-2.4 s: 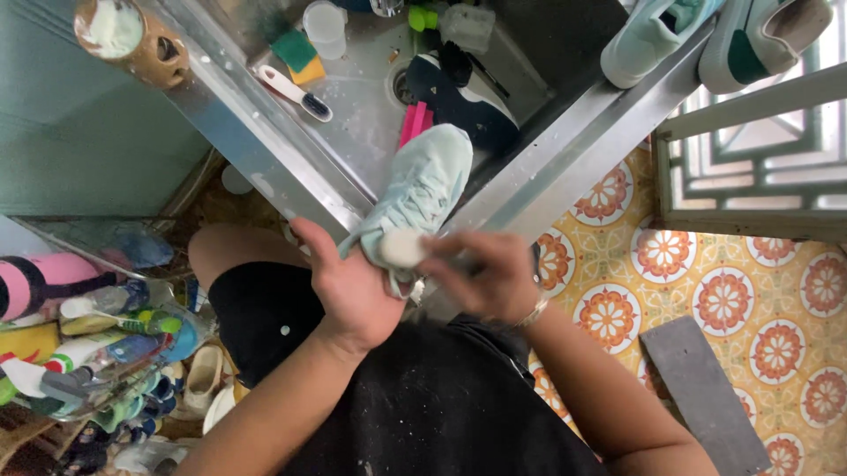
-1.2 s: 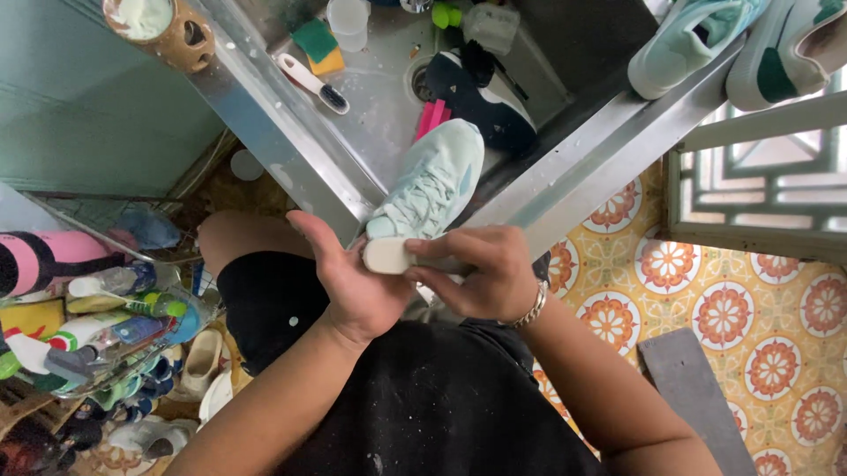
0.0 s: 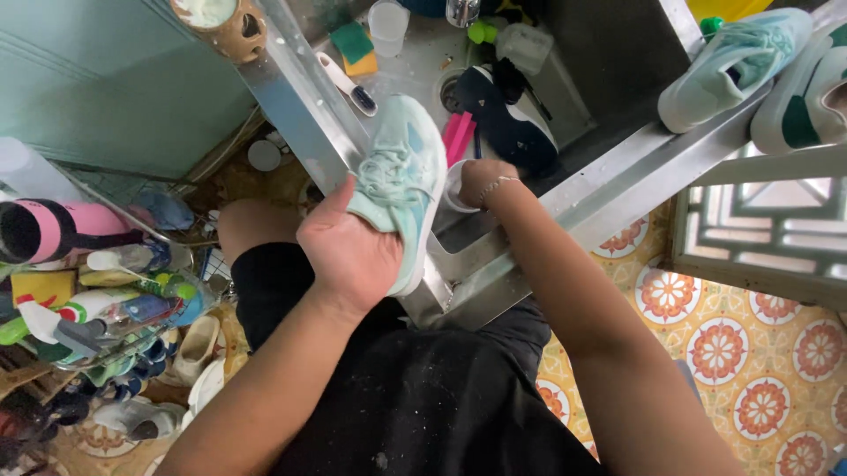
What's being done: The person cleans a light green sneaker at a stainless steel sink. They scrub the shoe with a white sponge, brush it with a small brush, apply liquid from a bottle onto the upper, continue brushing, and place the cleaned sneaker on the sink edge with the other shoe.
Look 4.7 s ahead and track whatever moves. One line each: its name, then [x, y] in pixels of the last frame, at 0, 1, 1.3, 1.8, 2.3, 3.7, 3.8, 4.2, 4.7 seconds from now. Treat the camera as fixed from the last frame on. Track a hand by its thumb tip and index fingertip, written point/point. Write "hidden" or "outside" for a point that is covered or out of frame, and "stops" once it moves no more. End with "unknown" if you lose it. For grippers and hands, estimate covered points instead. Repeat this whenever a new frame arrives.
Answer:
light green sneaker: [401, 185] [440, 172] [459, 172] [490, 188] [493, 195] [450, 184] [456, 187] [464, 193] [473, 200]
small scrub brush with white head and grey handle: hidden [443, 239] [446, 243] [495, 221] [503, 223] [448, 267] [453, 270] [499, 238] [481, 278]
left hand: [325, 171]/[397, 148] [341, 161]/[417, 139] [352, 158]/[447, 150] [387, 153]/[499, 175] [391, 149]/[500, 179] [346, 172]/[435, 161] [347, 179]/[434, 165] [361, 184]/[458, 186] [371, 180]/[484, 188]
right hand: [468, 191]/[470, 188] [453, 247]/[464, 238] [466, 247]/[474, 238] [509, 232]/[519, 222] [504, 244]/[505, 231] [476, 264]/[484, 250] [465, 283]/[467, 269] [492, 266]/[497, 257] [485, 292]/[488, 275]

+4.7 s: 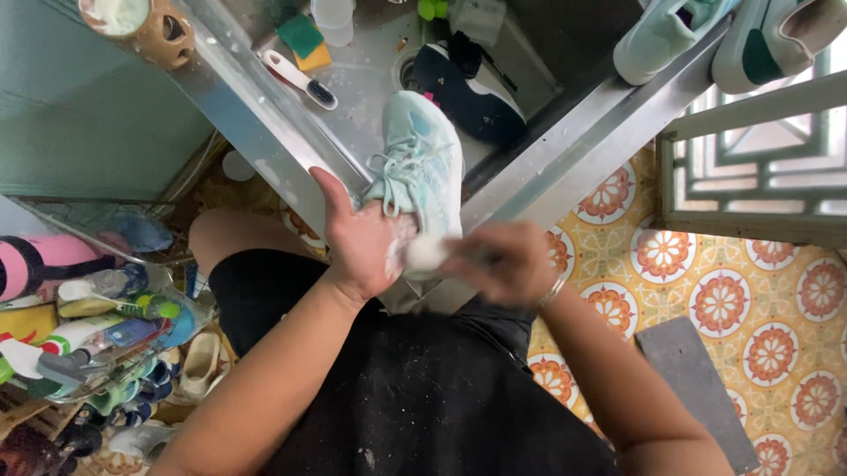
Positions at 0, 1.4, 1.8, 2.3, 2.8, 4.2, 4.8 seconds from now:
light green sneaker: [421, 175] [400, 188] [434, 191] [466, 178] [496, 174] [451, 240] [452, 239]
small scrub brush with white head and grey handle: [441, 253] [456, 207] [472, 232] [539, 201] [518, 193] [478, 205] [479, 217]
left hand: [309, 169]/[433, 162] [386, 271]/[394, 247] [467, 243]/[460, 220] [501, 214]/[499, 191] [486, 214]/[497, 158] [421, 138]/[497, 167] [394, 128]/[500, 166]
right hand: [447, 266]/[447, 248] [461, 219]/[470, 204] [480, 238]/[499, 223] [535, 219]/[558, 211] [508, 209]/[530, 201] [501, 206]/[514, 200] [501, 210]/[514, 209]

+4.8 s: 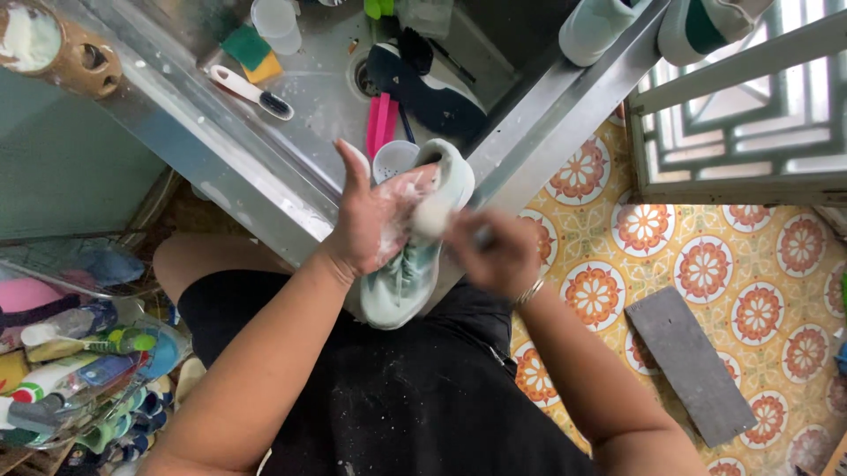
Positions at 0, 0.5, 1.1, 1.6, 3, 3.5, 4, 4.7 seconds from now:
light green sneaker: [414, 249] [415, 254] [417, 261] [369, 190] [311, 129] [428, 146] stops
small scrub brush with white head and grey handle: [443, 221] [477, 187] [534, 158] [450, 202] [407, 159] [472, 192] [464, 216] [453, 211]
left hand: [337, 144]/[458, 167] [348, 157]/[458, 174] [457, 234]/[471, 191] [404, 279]/[415, 262] [289, 152]/[338, 141] [416, 154]/[424, 156] [420, 150]/[431, 156] [418, 145]/[432, 157]
right hand: [465, 212]/[478, 209] [470, 208]/[477, 197] [525, 169]/[531, 166] [442, 235]/[425, 182] [414, 170]/[423, 156] [450, 202]/[463, 190] [459, 205]/[470, 197] [461, 212]/[466, 203]

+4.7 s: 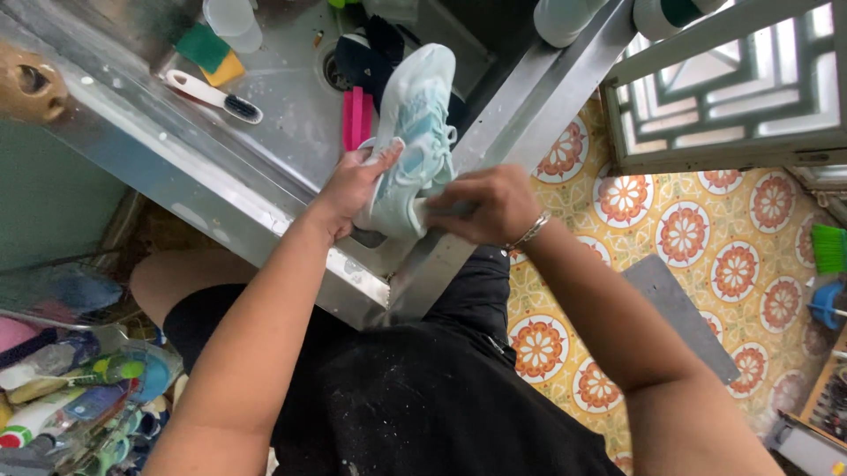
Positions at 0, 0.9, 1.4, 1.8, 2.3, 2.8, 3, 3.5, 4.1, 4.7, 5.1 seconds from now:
small scrub brush with white head and grey handle: [439, 208] [452, 190] [478, 178] [460, 195] [463, 186] [429, 223] [447, 210] [461, 186] [439, 221] [464, 177] [446, 188]
left hand: [397, 143]/[412, 153] [394, 141]/[409, 147] [397, 149]/[410, 151] [403, 162]/[408, 158] [400, 159]/[406, 154] [405, 157]/[401, 117] [404, 159]/[408, 130] [403, 156]/[407, 126] [402, 154]/[406, 130] [395, 149]/[412, 148] [391, 144]/[405, 147]
right hand: [448, 208]/[451, 198] [455, 190]/[464, 176] [446, 202]/[458, 188] [446, 191]/[462, 184] [439, 206]/[450, 196] [438, 228]/[441, 239] [453, 192]/[448, 214] [457, 184]/[449, 203] [434, 219]/[436, 223] [456, 186]/[467, 170] [447, 199]/[451, 179]

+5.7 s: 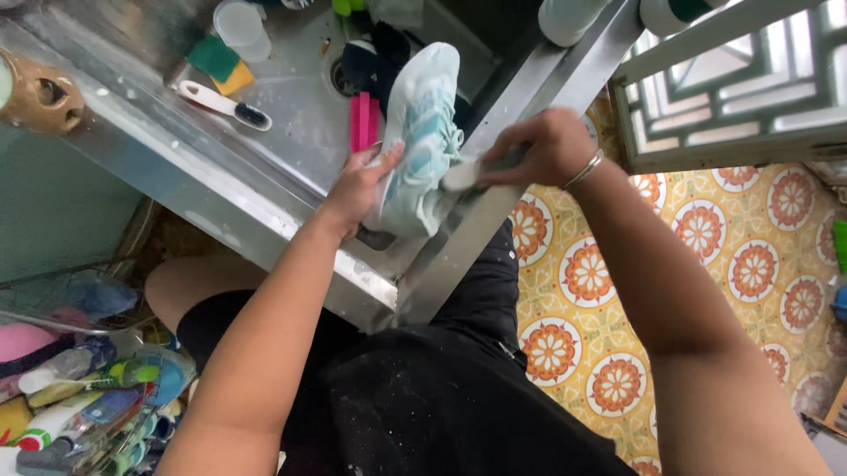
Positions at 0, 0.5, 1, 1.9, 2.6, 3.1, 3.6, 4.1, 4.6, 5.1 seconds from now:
light green sneaker: [420, 139] [421, 143] [376, 109] [336, 113] [200, 141] [201, 120] [220, 123] [234, 142] [239, 153] [233, 144]
small scrub brush with white head and grey handle: [471, 172] [454, 190] [558, 103] hidden hidden hidden hidden hidden hidden hidden
thin dark blue paintbrush: hidden hidden hidden hidden [396, 132] [396, 132] [408, 114] [427, 85] [426, 158] [340, 63]
left hand: [398, 148]/[414, 152] [398, 145]/[416, 152] [348, 128]/[386, 121] [312, 150]/[370, 148] [175, 173]/[263, 158] [169, 164]/[267, 154] [193, 161]/[273, 150] [206, 168]/[245, 138] [213, 176]/[248, 148] [209, 179]/[244, 143]
right hand: [477, 193]/[481, 172] [467, 194]/[470, 172] [554, 126]/[567, 111] [405, 192]/[409, 180] [387, 178]/[389, 163] [417, 116]/[424, 117] [398, 144]/[403, 133] [433, 107]/[441, 93] [410, 163]/[422, 155] [313, 85]/[316, 78]

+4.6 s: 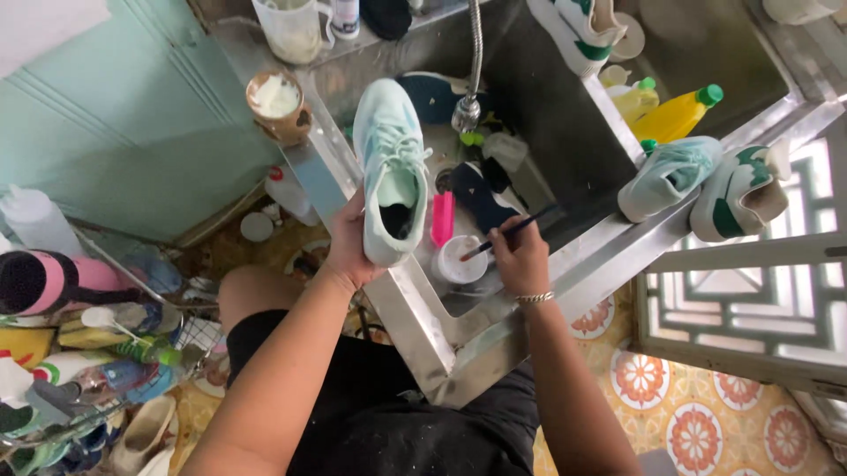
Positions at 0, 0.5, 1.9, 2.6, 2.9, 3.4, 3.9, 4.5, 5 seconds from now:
light green sneaker: [392, 172] [393, 165] [386, 187] [445, 271] [513, 295] [534, 303] [559, 312] [600, 292] [600, 292]
thin dark blue paintbrush: [510, 231] [476, 141] hidden [663, 263] [712, 346] [705, 365] [706, 358] [657, 404] [621, 407]
small white nozzle bottle: [344, 16] [344, 16] hidden [606, 247] [658, 320] [650, 340] [653, 328] [639, 363] [629, 348]
left hand: [366, 180]/[398, 171] [365, 181]/[397, 167] [362, 199]/[398, 191] [407, 307]/[450, 266] [486, 317]/[507, 282] [507, 324]/[520, 285] [516, 345]/[549, 286] [607, 352]/[639, 346] [605, 340]/[604, 323]
right hand: [495, 230]/[507, 228] [451, 148]/[454, 144] outside [590, 252]/[616, 226] [643, 325]/[671, 308] [613, 340]/[657, 328] [614, 330]/[657, 324] [591, 381]/[625, 346] [580, 356]/[622, 330]

